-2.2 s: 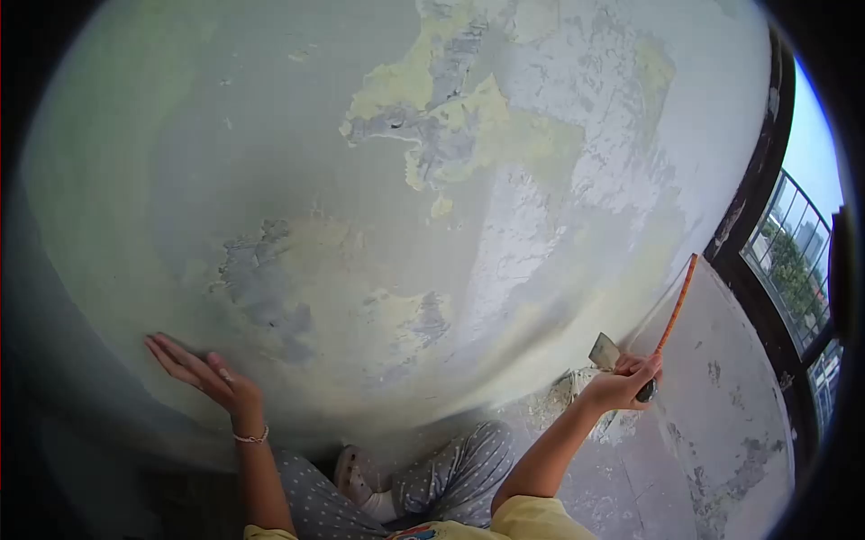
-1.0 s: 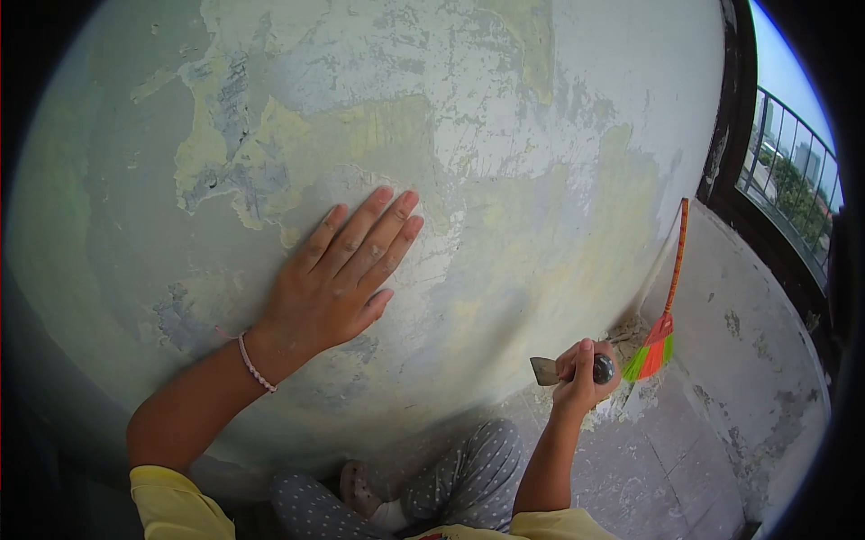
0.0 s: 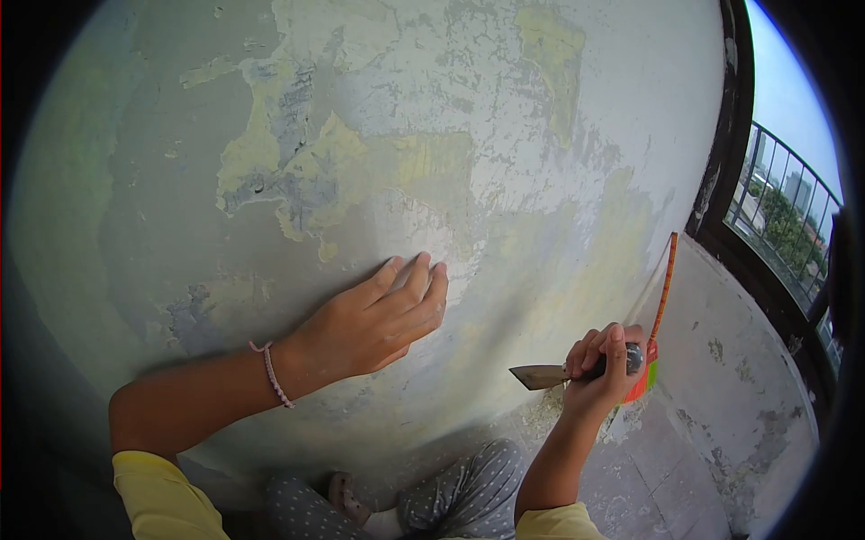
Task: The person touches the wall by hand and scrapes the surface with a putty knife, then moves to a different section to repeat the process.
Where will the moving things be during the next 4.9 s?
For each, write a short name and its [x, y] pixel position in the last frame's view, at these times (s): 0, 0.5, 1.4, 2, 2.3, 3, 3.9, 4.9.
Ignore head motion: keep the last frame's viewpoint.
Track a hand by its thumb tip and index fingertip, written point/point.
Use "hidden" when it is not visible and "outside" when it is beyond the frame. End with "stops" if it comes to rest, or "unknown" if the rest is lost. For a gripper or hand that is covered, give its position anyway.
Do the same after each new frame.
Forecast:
metal putty knife with dark handle: [565, 373] [552, 361] [370, 381] [303, 405] [313, 382] [361, 366] [498, 303] [582, 329]
left hand: [404, 322]/[431, 288] [357, 263]/[404, 210] [192, 227]/[187, 158] [216, 330]/[200, 271] [226, 350]/[211, 299] [258, 372]/[247, 329] [260, 375]/[249, 331] [355, 298]/[381, 225]
right hand: [620, 324]/[612, 351] [605, 316]/[599, 342] outside/[422, 500] [303, 513]/[328, 501] [304, 491]/[344, 473] [364, 491]/[397, 452] [462, 416]/[507, 392] [521, 401]/[573, 399]

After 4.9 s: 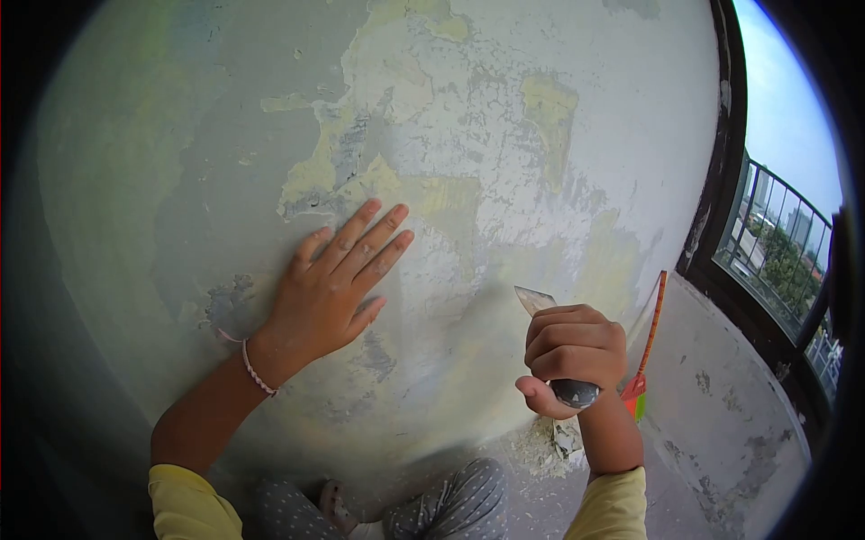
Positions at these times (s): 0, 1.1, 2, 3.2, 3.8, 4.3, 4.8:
metal putty knife with dark handle: [550, 321] [550, 239] [603, 259] [572, 277] [526, 279] [539, 278] [561, 282]
left hand: [379, 299]/[407, 243] [207, 307]/[210, 299] [222, 341]/[212, 323] [219, 333]/[217, 324] [224, 333]/[218, 323] stops
right hand: [504, 373]/[544, 376] [666, 234]/[628, 275] [712, 255]/[678, 295] [684, 277]/[642, 306] [617, 277]/[586, 299] [623, 265]/[596, 292] [653, 284]/[623, 306]

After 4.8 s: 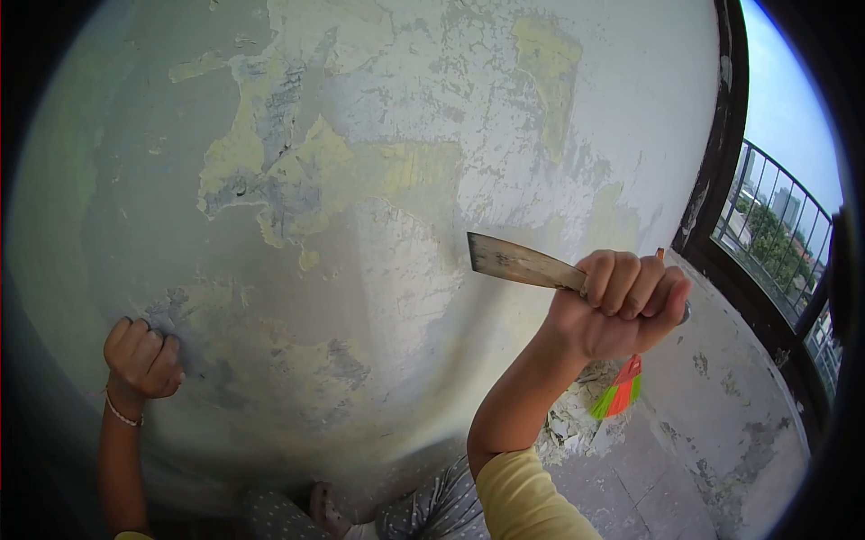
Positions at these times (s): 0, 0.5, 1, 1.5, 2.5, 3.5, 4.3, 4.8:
metal putty knife with dark handle: [570, 278] [610, 308] [556, 285] [533, 265] [608, 305] [530, 271] [536, 271] [555, 292]
right hand: [687, 284]/[648, 310] [706, 325]/[665, 347] [671, 298]/[630, 322] [651, 260]/[611, 293] [699, 323]/[663, 342] [640, 260]/[608, 292] [639, 264]/[608, 295] [655, 296]/[621, 321]

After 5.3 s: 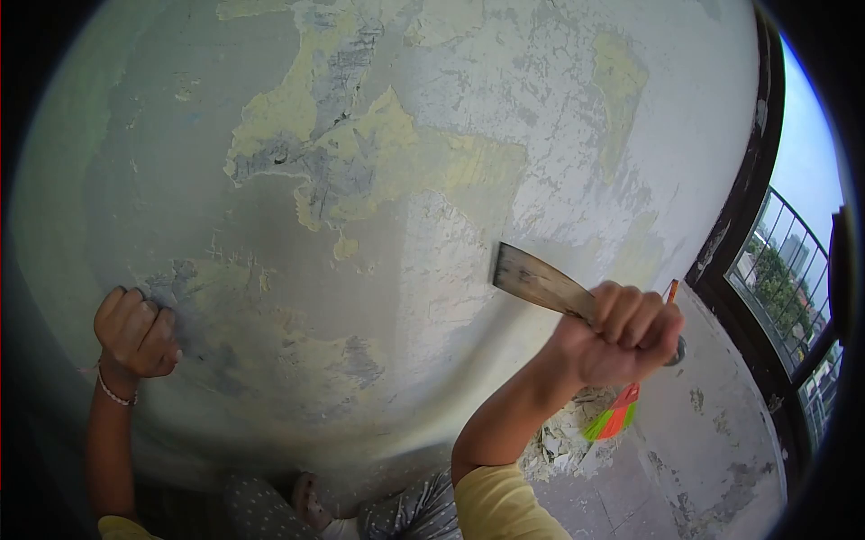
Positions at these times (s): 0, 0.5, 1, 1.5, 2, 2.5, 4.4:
metal putty knife with dark handle: [581, 302] [504, 288] [613, 318] [614, 344] [584, 308] [605, 329] [614, 331]
right hand: [689, 328]/[651, 351] [599, 253]/[576, 293] [675, 333]/[645, 351] [693, 373]/[658, 387] [672, 317]/[640, 338] [684, 339]/[655, 359] [689, 352]/[659, 366]

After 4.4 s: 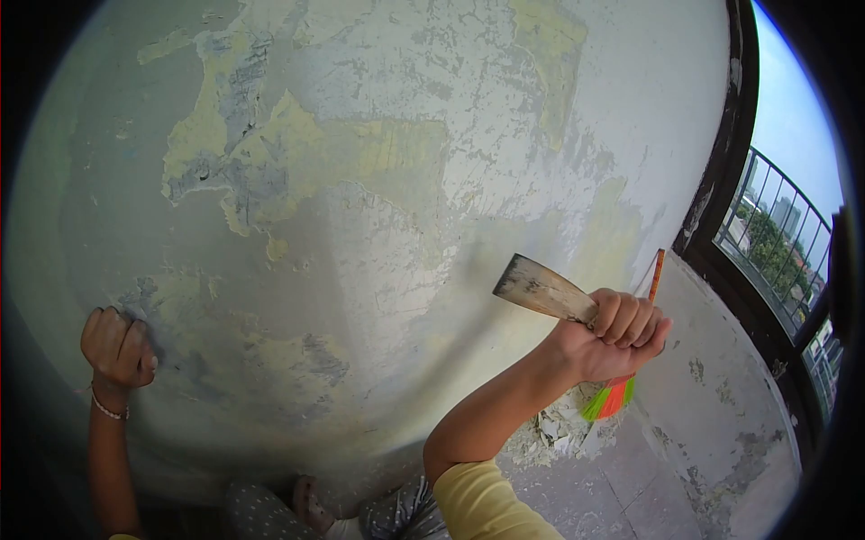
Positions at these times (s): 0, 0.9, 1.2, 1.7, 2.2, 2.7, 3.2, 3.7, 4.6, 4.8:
metal putty knife with dark handle: [581, 308] [523, 286] [571, 304] [542, 279] [599, 299] [555, 281] [465, 295] [407, 473] [398, 522] [371, 531]
left hand: [149, 345]/[135, 322] [147, 346]/[132, 321] [147, 343]/[132, 322] [148, 345]/[132, 322] [147, 343]/[133, 324] [147, 345]/[133, 328] [136, 341]/[127, 318] [206, 389]/[169, 349] [214, 443]/[180, 418] [237, 481]/[204, 454]
right hand: [670, 324]/[636, 342] [619, 280]/[588, 310] [660, 316]/[626, 338] [643, 263]/[611, 298] [690, 302]/[655, 327] [661, 265]/[625, 305] [567, 244]/[546, 292] [448, 429]/[447, 452] [408, 479]/[416, 498] [367, 489]/[381, 507]

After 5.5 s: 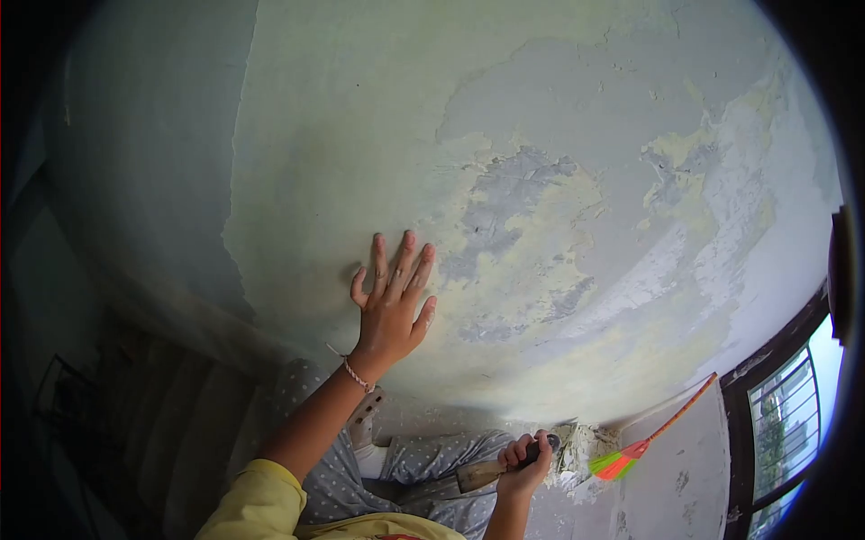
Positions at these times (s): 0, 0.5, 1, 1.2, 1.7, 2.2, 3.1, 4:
metal putty knife with dark handle: [500, 467] [530, 407] [479, 280] [467, 275] [494, 301] [456, 275] [457, 301] [376, 313]
left hand: [427, 299]/[420, 248] [371, 288]/[352, 253] [310, 270]/[277, 243] stops
right hand: [547, 435]/[537, 442] [612, 402]/[579, 409] [581, 311]/[526, 319] [555, 320]/[509, 315] [595, 357]/[544, 347] [516, 312]/[494, 317] [525, 351]/[502, 351] [324, 369]/[350, 366]

